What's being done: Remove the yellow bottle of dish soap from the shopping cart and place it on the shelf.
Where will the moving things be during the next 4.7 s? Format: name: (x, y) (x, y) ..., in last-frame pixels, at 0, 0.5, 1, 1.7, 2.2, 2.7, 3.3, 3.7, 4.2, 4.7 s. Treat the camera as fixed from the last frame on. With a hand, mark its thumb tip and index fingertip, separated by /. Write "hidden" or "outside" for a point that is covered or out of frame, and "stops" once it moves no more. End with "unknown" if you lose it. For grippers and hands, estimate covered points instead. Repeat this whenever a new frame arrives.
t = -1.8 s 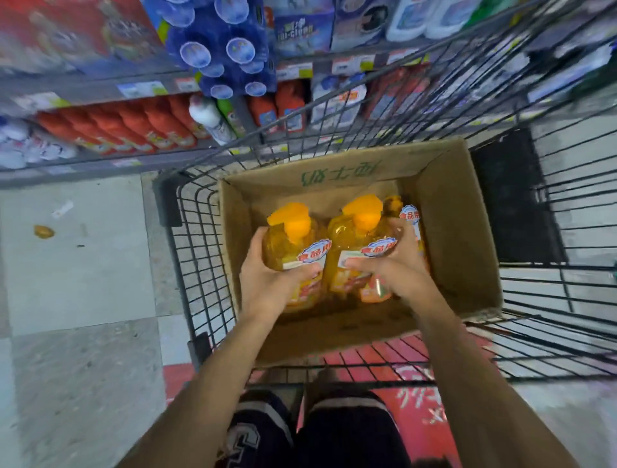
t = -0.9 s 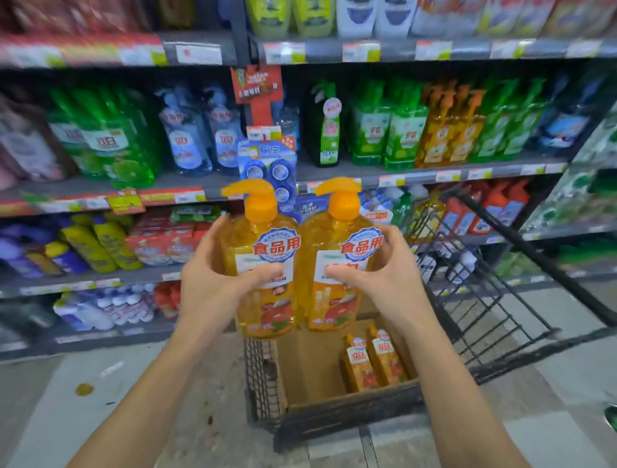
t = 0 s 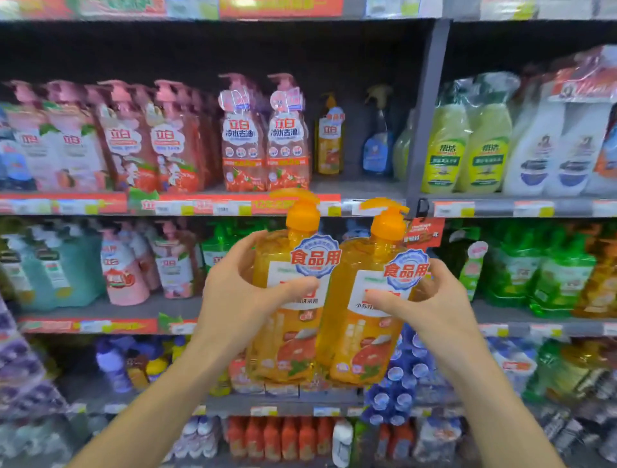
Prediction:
yellow dish soap pump bottle: (287, 301) (322, 176) (334, 142) (333, 152) (335, 152) (333, 144) stops
yellow dish soap pump bottle: (368, 304) (370, 161) (381, 134) (374, 140) stops
left hand: (315, 285)/(282, 231) (336, 146)/(316, 132) (352, 115)/(338, 109) (346, 124)/(318, 110) (354, 160)/(316, 126) (345, 157)/(315, 128) (340, 156)/(313, 128) (340, 157)/(315, 129) (340, 157)/(315, 131) (343, 168)/(328, 158)
right hand: (369, 304)/(390, 265) (374, 152)/(394, 139) (379, 119)/(392, 113) (373, 128)/(383, 123) (359, 172)/(397, 141) (358, 168)/(387, 146) (358, 168)/(391, 146) (360, 169)/(392, 146) (361, 172)/(393, 146) (361, 173)/(389, 152)

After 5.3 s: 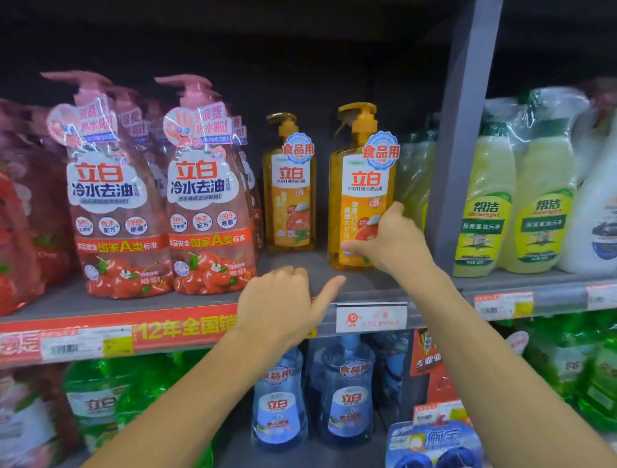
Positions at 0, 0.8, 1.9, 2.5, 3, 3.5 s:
yellow dish soap pump bottle: (362, 198) (344, 191) (327, 192) (327, 192) hidden hidden
left hand: (341, 279)/(301, 292) (344, 284)/(301, 293) (312, 411)/(328, 344) outside unknown
right hand: (341, 245)/(381, 217) (330, 232)/(367, 206) (361, 378)/(388, 328) outside unknown

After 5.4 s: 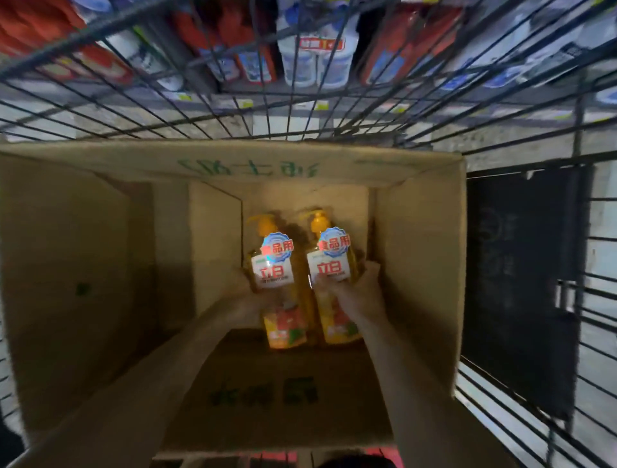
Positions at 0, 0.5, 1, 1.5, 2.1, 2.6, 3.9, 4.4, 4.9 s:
yellow dish soap pump bottle: (279, 290) (269, 298) (264, 302) (48, 389) hidden hidden hidden hidden hidden
yellow dish soap pump bottle: (334, 285) (328, 298) (315, 313) outside hidden hidden hidden hidden hidden
left hand: (291, 302)/(284, 281) (280, 309)/(269, 283) (280, 307)/(249, 272) (116, 373)/(65, 300) unknown
right hand: (314, 277)/(350, 263) (313, 297)/(327, 272) (307, 310)/(326, 278) (169, 409)/(240, 305) unknown

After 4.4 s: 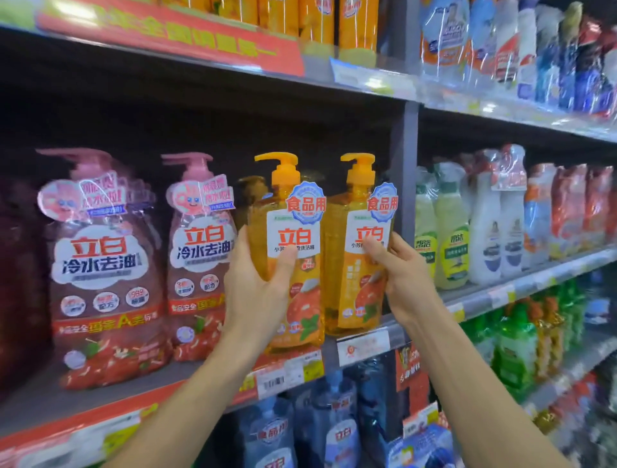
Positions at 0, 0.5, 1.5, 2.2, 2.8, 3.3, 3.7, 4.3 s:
yellow dish soap pump bottle: (287, 262) (297, 258) (305, 263) (289, 253) (277, 251) stops
yellow dish soap pump bottle: (358, 256) (359, 248) (364, 255) (359, 252) (354, 253) (353, 255) (352, 250) (334, 247)
left hand: (295, 242)/(278, 221) (301, 239)/(258, 217) (331, 306)/(273, 248) (312, 290)/(262, 243) (297, 285)/(251, 242) (311, 292)/(265, 259) (323, 327)/(291, 338) (326, 327)/(293, 338)
right hand: (362, 241)/(360, 231) (361, 233)/(355, 227) (333, 283)/(367, 257) (332, 285)/(370, 257) (330, 287)/(366, 259) (332, 293)/(365, 264) (333, 292)/(365, 262) (318, 289)/(346, 261)

